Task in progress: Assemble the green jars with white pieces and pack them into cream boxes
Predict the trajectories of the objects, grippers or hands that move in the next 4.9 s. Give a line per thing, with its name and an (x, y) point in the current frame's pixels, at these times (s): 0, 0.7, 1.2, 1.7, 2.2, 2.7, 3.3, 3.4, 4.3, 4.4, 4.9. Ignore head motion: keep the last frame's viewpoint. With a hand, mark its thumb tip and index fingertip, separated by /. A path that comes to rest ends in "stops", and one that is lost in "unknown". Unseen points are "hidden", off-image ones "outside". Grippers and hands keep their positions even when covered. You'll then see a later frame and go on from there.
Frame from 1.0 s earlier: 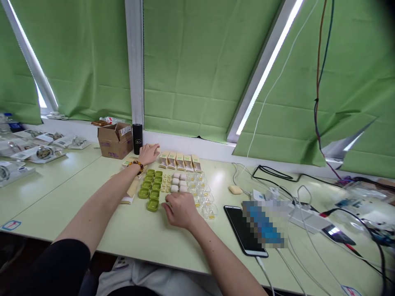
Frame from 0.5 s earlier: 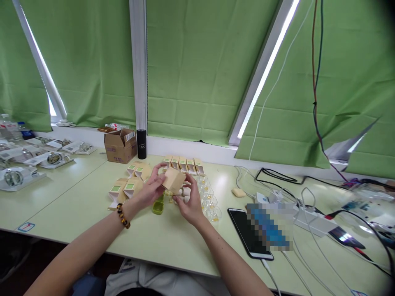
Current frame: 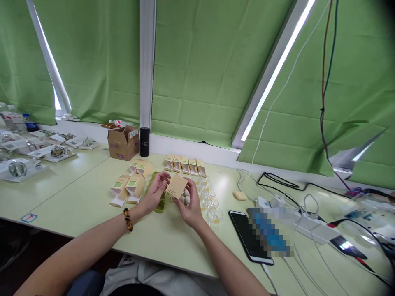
left hand: (167, 180)/(169, 177) (176, 195)/(176, 182) (173, 192)/(173, 178) (167, 195)/(178, 186) (168, 194)/(179, 187) (165, 195)/(174, 182) (168, 193)/(175, 186) (167, 194)/(176, 185) (164, 191)/(172, 174) (164, 190)/(172, 174) (167, 192)/(181, 182)
right hand: (175, 197)/(183, 179) (175, 197)/(189, 180) (179, 201)/(192, 182) (179, 198)/(180, 180) (178, 198)/(181, 180) (184, 192)/(190, 179) (197, 188)/(192, 180) (196, 190)/(187, 181) (181, 190)/(179, 186) (180, 190)/(179, 186) (182, 189)/(181, 191)

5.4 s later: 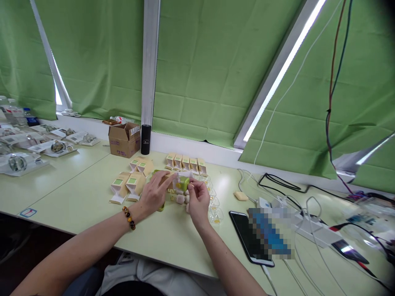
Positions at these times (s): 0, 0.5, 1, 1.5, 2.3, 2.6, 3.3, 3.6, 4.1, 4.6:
cream box with green label: (169, 180) (166, 172) (169, 173) (175, 183) (177, 182) (177, 181) (180, 180) stops
green jar base: (183, 183) (177, 208) stops
clear plastic jar cover: (176, 183) (176, 216) stops
left hand: (162, 185)/(176, 173) (166, 175)/(162, 162) (161, 172)/(168, 172) (168, 178)/(172, 171) (174, 189)/(175, 175) (174, 189)/(174, 175) (173, 195)/(174, 176) (174, 187)/(176, 177) (178, 191)/(176, 176) (174, 184)/(172, 181)
right hand: (190, 182)/(190, 186) (184, 205)/(180, 208) (176, 204)/(176, 204) (179, 188)/(176, 180) (180, 184)/(185, 180) (179, 186)/(184, 180) (184, 182)/(186, 179) (183, 182)/(182, 179) stops

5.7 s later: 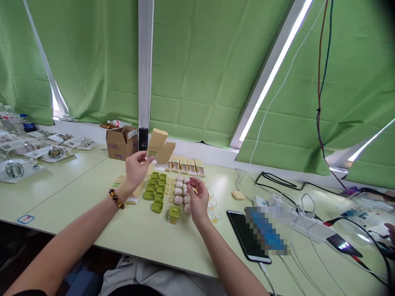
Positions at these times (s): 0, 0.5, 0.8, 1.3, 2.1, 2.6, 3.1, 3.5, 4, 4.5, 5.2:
cream box with green label: (158, 146) (156, 156) (160, 160) stops
green jar base: (175, 212) (175, 212) (175, 212) (175, 212) (177, 177) (179, 186) (174, 192) (171, 194) (178, 185) (168, 178) (161, 175)
clear plastic jar cover: (173, 220) (173, 220) (173, 220) (173, 220) (182, 180) (184, 189) (180, 188) (178, 195) (180, 192) (180, 188) (184, 188)
white rounded piece: hidden hidden hidden hidden hidden hidden hidden (176, 194) (174, 187) (173, 180) (166, 175)
left hand: (153, 157)/(152, 154) (158, 156)/(153, 153) (163, 157)/(158, 155) (168, 198)/(178, 187) (181, 180)/(176, 182) (182, 191)/(180, 189) (171, 191)/(177, 187) (171, 188)/(172, 179) (174, 188)/(179, 181) (162, 174)/(164, 176) (158, 168)/(157, 174)
right hand: (188, 184)/(190, 180) (185, 185)/(187, 181) (186, 184)/(188, 180) (196, 180)/(198, 176) (183, 188)/(188, 177) (177, 192)/(184, 181) (178, 193)/(181, 183) (174, 201)/(179, 188) (184, 189)/(183, 180) (186, 186)/(183, 182) (177, 194)/(184, 181)

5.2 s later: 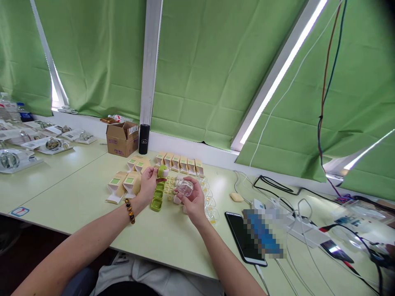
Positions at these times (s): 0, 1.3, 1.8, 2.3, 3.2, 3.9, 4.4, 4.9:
green jar base: (161, 173) (162, 173) (162, 173) (162, 172) (168, 179) (187, 183) (181, 183) (179, 182)
clear plastic jar cover: (185, 187) (204, 208) (202, 210) (199, 212) hidden hidden hidden hidden
white rounded piece: (166, 173) (167, 174) (167, 174) (167, 174) (174, 179) (188, 179) (177, 183) (174, 182)
left hand: (159, 166)/(157, 172) (161, 167)/(158, 172) (161, 167)/(158, 172) (161, 168)/(158, 172) (172, 177)/(168, 178) (174, 182)/(174, 173) (175, 187)/(179, 178) (173, 185)/(178, 177)
right hand: (177, 193)/(185, 180) (205, 214)/(200, 217) (203, 217)/(200, 220) (210, 229)/(205, 227) (178, 190)/(181, 173) (188, 184)/(189, 174) (180, 187)/(188, 177) (185, 187)/(189, 176)

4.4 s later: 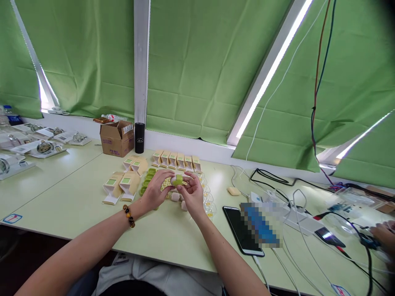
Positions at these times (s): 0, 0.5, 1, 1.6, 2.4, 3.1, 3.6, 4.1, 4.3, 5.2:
green jar base: (178, 181) (175, 179) (181, 183) hidden hidden (178, 184) (185, 177) (196, 173) (195, 173) (193, 175)
white rounded piece: (173, 181) (171, 180) (174, 183) (178, 185) (177, 186) (174, 182) (160, 167) (175, 184) (179, 202) (178, 204)
left hand: (172, 185)/(176, 176) (171, 183)/(175, 174) (172, 187)/(181, 179) (174, 187)/(183, 182) (174, 187)/(182, 180) (170, 185)/(178, 177) (158, 164)/(161, 163) (177, 187)/(176, 178) (178, 204)/(180, 201) (179, 208)/(180, 203)
right hand: (177, 184)/(184, 174) (182, 185)/(185, 174) (178, 186)/(175, 176) (181, 184)/(175, 176) (179, 185)/(174, 176) (174, 190)/(174, 176) (186, 180)/(188, 172) (195, 176)/(199, 169) (195, 176)/(199, 169) (192, 177)/(196, 169)

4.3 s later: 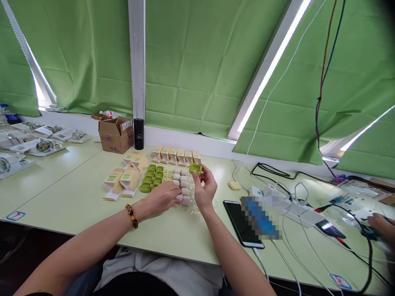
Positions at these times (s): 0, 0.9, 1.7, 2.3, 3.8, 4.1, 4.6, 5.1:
green jar base: (195, 169) (193, 170) (192, 170) (182, 174) (180, 179) (178, 180) (177, 181) (178, 178)
left hand: (179, 199)/(180, 197) (179, 203)/(180, 198) (179, 203)/(177, 198) (170, 182)/(174, 179) (172, 178)/(175, 177) (171, 178)/(174, 179) (171, 178)/(173, 181) (175, 182)/(175, 169)
right hand: (194, 171)/(198, 164) (192, 172)/(196, 164) (191, 173)/(194, 165) (181, 180)/(185, 169) (177, 185)/(179, 173) (176, 186)/(176, 174) (175, 186)/(174, 173) (177, 183)/(182, 168)

